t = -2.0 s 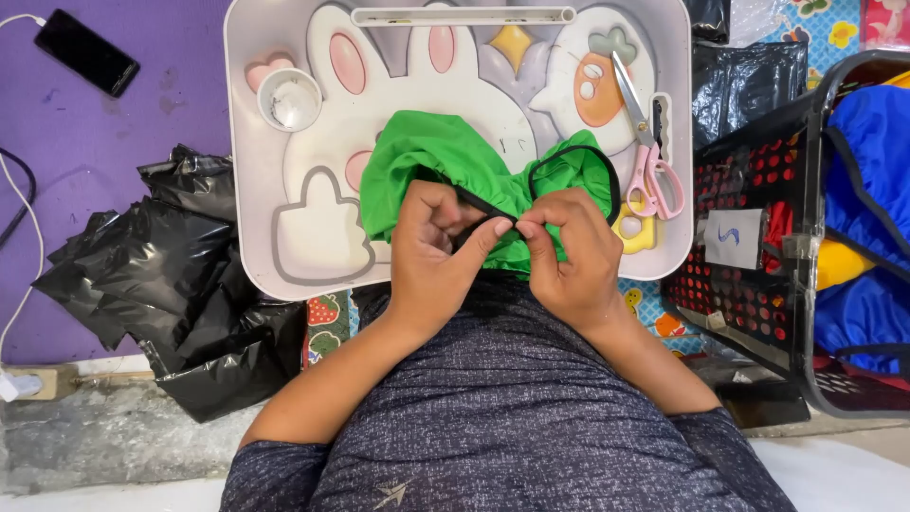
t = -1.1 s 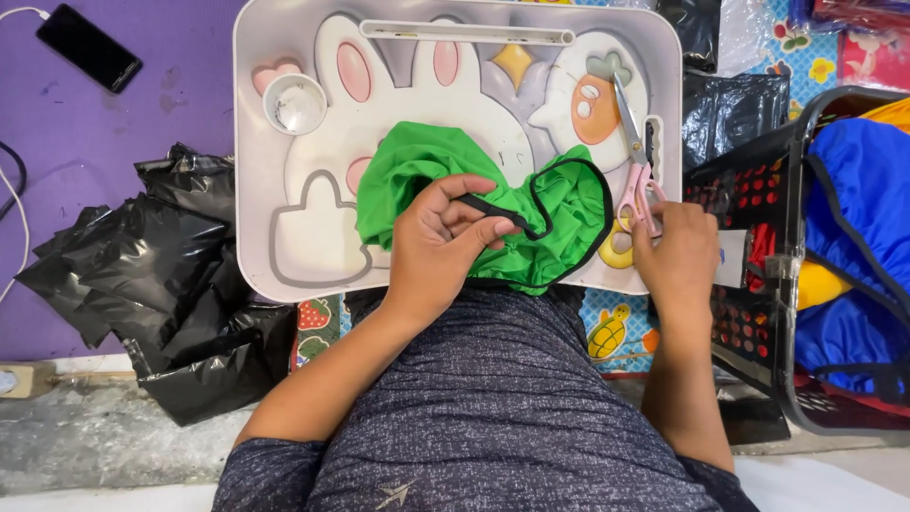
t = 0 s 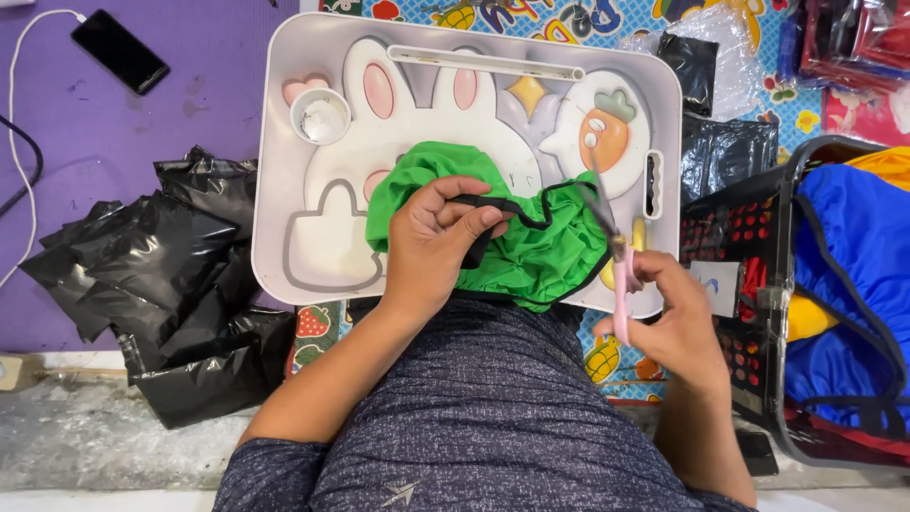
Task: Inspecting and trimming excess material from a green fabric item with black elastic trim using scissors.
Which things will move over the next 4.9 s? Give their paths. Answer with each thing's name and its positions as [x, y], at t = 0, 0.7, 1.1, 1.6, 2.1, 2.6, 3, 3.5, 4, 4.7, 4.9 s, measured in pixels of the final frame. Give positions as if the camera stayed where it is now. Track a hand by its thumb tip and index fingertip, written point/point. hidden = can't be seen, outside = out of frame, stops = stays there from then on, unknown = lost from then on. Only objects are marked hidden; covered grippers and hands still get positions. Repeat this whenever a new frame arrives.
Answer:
green fabric cover with black elastic trim: [491, 225] [484, 228] [484, 227] [483, 226] [479, 227] [480, 227] [482, 226] [475, 232] [469, 234] [465, 234] [462, 234]
pink-handled scissors: [617, 245] [584, 256] [585, 254] [589, 255] [588, 256] [582, 258] [580, 256] [614, 250] [577, 267] [588, 260] [599, 256]
left hand: [493, 209]/[480, 189] [492, 215]/[475, 188] [495, 220]/[477, 190] [495, 221]/[477, 196] [497, 222]/[479, 195] [495, 222]/[477, 197] [494, 222]/[476, 196] [485, 210]/[471, 184] [474, 211]/[466, 186] [471, 216]/[464, 188] [466, 225]/[466, 194]
right hand: [589, 331]/[618, 271] [598, 311]/[609, 272] [602, 304]/[614, 269] [600, 298]/[617, 272] [601, 295]/[619, 273] [595, 301]/[606, 276] [593, 297]/[604, 276] [596, 298]/[618, 276] [599, 304]/[601, 287] [602, 293]/[617, 274] [603, 303]/[625, 276]

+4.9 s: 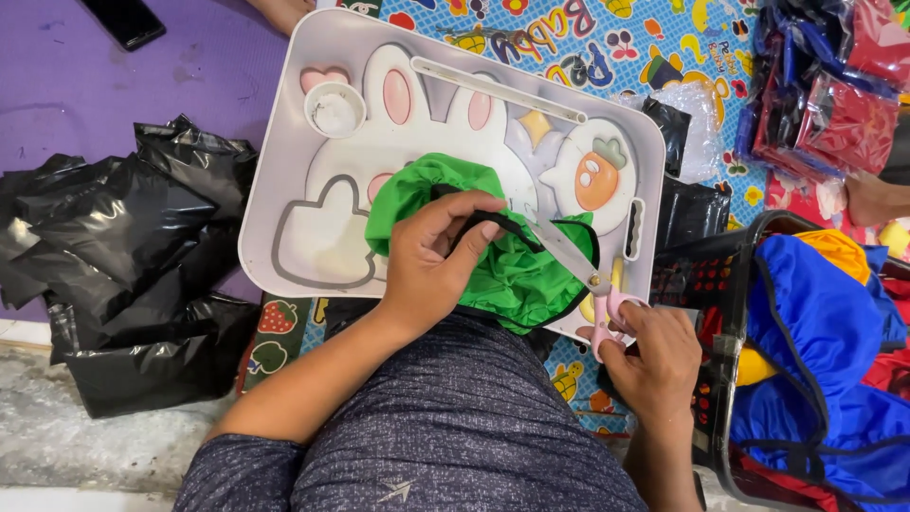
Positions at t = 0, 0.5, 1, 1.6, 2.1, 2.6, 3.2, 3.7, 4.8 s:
green fabric cover with black elastic trim: [488, 242] [486, 243] [517, 242] [536, 248] [534, 250] [529, 250] [522, 250] [526, 250] [513, 259]
pink-handled scissors: [599, 284] [592, 285] [633, 271] [638, 266] [607, 292] [609, 292] [643, 257] [627, 261] [679, 258]
left hand: [492, 234]/[499, 205] [504, 240]/[504, 195] [505, 224]/[506, 213] [545, 228]/[557, 188] [545, 230]/[562, 186] [546, 222]/[554, 186] [525, 210]/[524, 191] [517, 228]/[510, 206] [150, 181]/[235, 111]
right hand: [593, 330]/[619, 307] [599, 331]/[615, 309] [628, 322]/[640, 301] [616, 317]/[634, 303] [592, 326]/[612, 312] [598, 325]/[614, 314] [626, 303]/[641, 294] [612, 310]/[630, 298] [576, 261]/[599, 258]

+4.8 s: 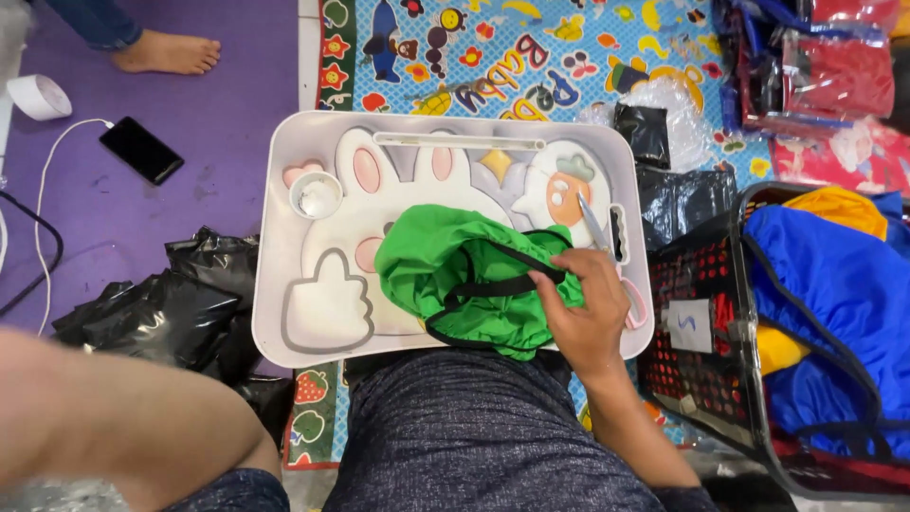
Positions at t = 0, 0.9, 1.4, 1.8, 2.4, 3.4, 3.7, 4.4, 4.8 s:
green fabric cover with black elastic trim: [476, 277] [484, 277] [492, 277] [485, 271] [468, 270] [466, 282] [465, 292] [482, 305] [485, 304]
left hand: [95, 291]/[164, 221] outside [481, 237]/[483, 239] [425, 214]/[437, 229] [373, 209]/[375, 227] [362, 243]/[374, 239] [378, 233]/[386, 251] [497, 281]/[512, 297] [494, 299]/[514, 304]
right hand: [535, 266]/[554, 258] [535, 269]/[561, 261] [531, 274]/[557, 271] [549, 271]/[569, 271] [555, 259]/[564, 260] [549, 262]/[544, 258] [549, 264]/[542, 263] [555, 278]/[545, 282] [552, 280]/[540, 281]

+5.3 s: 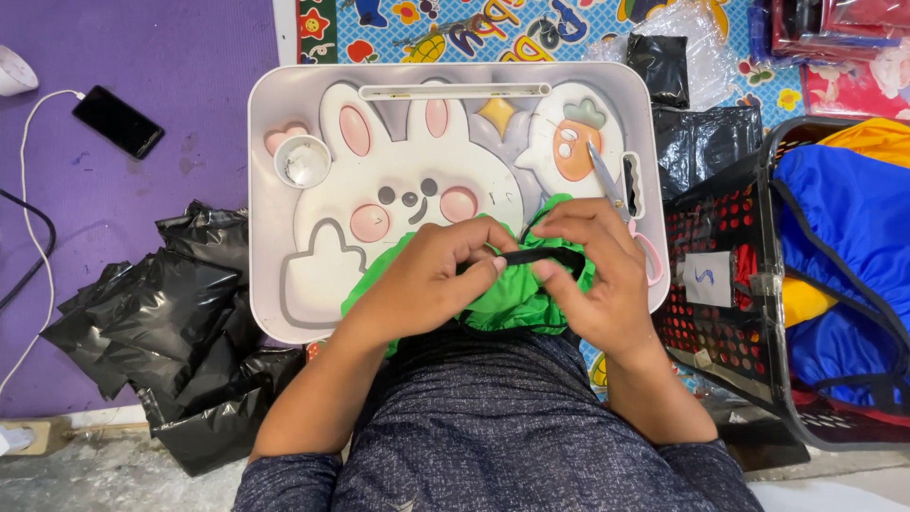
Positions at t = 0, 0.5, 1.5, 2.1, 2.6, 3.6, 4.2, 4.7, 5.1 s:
green fabric cover with black elastic trim: [491, 282] [498, 277] [431, 241] [460, 235] [458, 229] [455, 227] [461, 229] [457, 223] [460, 231]
left hand: [490, 268]/[517, 262] [467, 241]/[484, 250] [223, 206]/[175, 200] [428, 283]/[439, 284] [433, 235]/[440, 248] [459, 240]/[461, 247] [386, 230]/[398, 234] [436, 230]/[444, 230] [388, 232]/[403, 233]
right hand: [534, 257]/[536, 234] [579, 230]/[567, 215] [626, 237]/[635, 255] [529, 242]/[539, 244] [528, 244]/[529, 259] [502, 255]/[514, 236] [578, 247]/[586, 246] [503, 271]/[526, 245] [564, 229]/[558, 245]

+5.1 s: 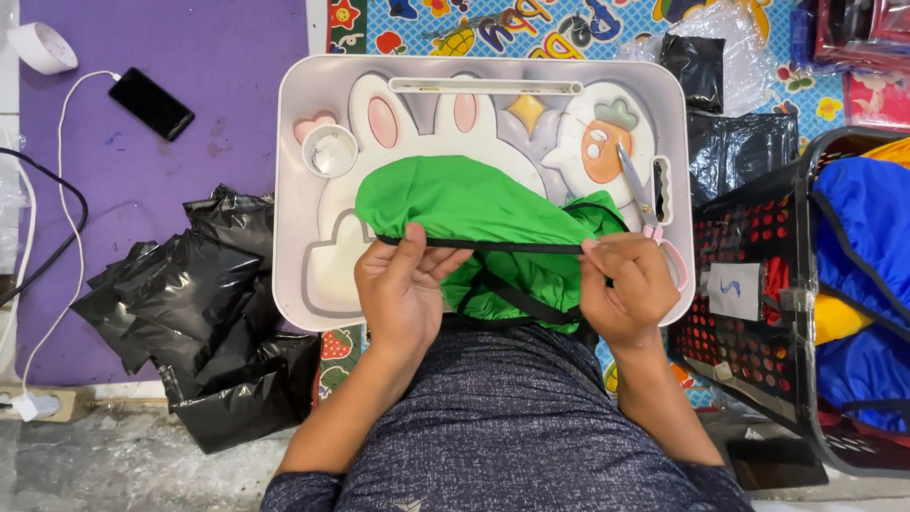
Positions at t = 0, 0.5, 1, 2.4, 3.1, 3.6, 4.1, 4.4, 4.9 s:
green fabric cover with black elastic trim: [483, 230] [487, 227] [493, 224] [489, 221] [487, 223] [494, 222] [467, 219] [478, 226] [468, 225]
left hand: [410, 227]/[425, 229] [412, 230]/[429, 228] [486, 248]/[449, 217] [493, 253]/[458, 220] [493, 252]/[461, 219] [493, 248]/[479, 219] [343, 186]/[311, 167] [420, 206]/[410, 206] [499, 250]/[501, 224]
right hand: [589, 235]/[582, 251] [588, 246]/[585, 261] [516, 257]/[517, 262] [540, 255]/[542, 255] [544, 245]/[541, 257] [530, 255]/[536, 258] [644, 247]/[649, 257] [588, 242]/[592, 232] [573, 255]/[576, 253]

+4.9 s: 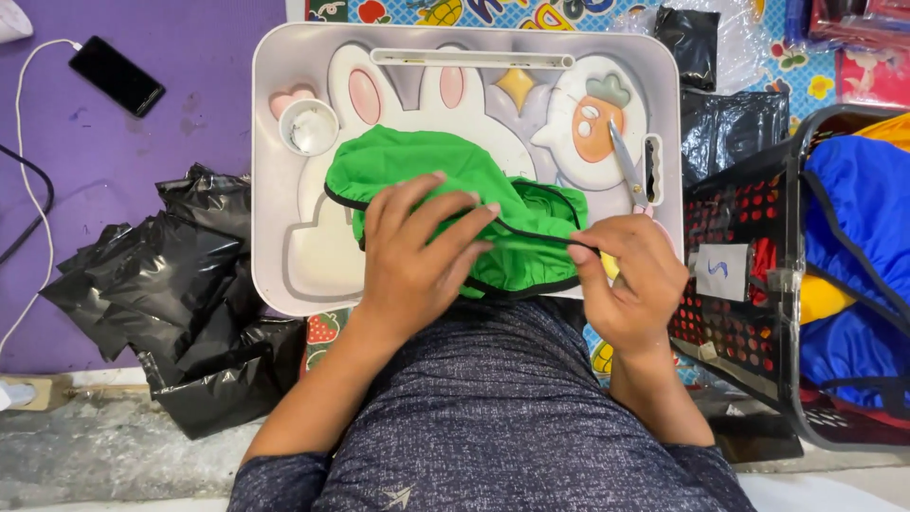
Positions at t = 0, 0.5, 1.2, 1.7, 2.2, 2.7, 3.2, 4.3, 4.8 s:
green fabric cover with black elastic trim: [462, 208] [495, 221] [481, 212] [478, 211] [471, 215] [463, 215] [489, 221] [521, 185] [502, 206]
left hand: [494, 235]/[496, 207] [431, 224]/[428, 249] [477, 218]/[492, 228] [468, 217]/[468, 223] [354, 192]/[340, 232] [314, 183]/[306, 221] [395, 220]/[401, 215] [424, 204]/[412, 230] [411, 223]/[391, 266]
right hand: [572, 239]/[576, 237] [645, 225]/[644, 238] [578, 237]/[605, 210] [575, 245]/[580, 247] [658, 233]/[664, 240] [660, 237]/[671, 237] [656, 229]/[647, 230] [633, 196]/[639, 222] [635, 211]/[631, 229]

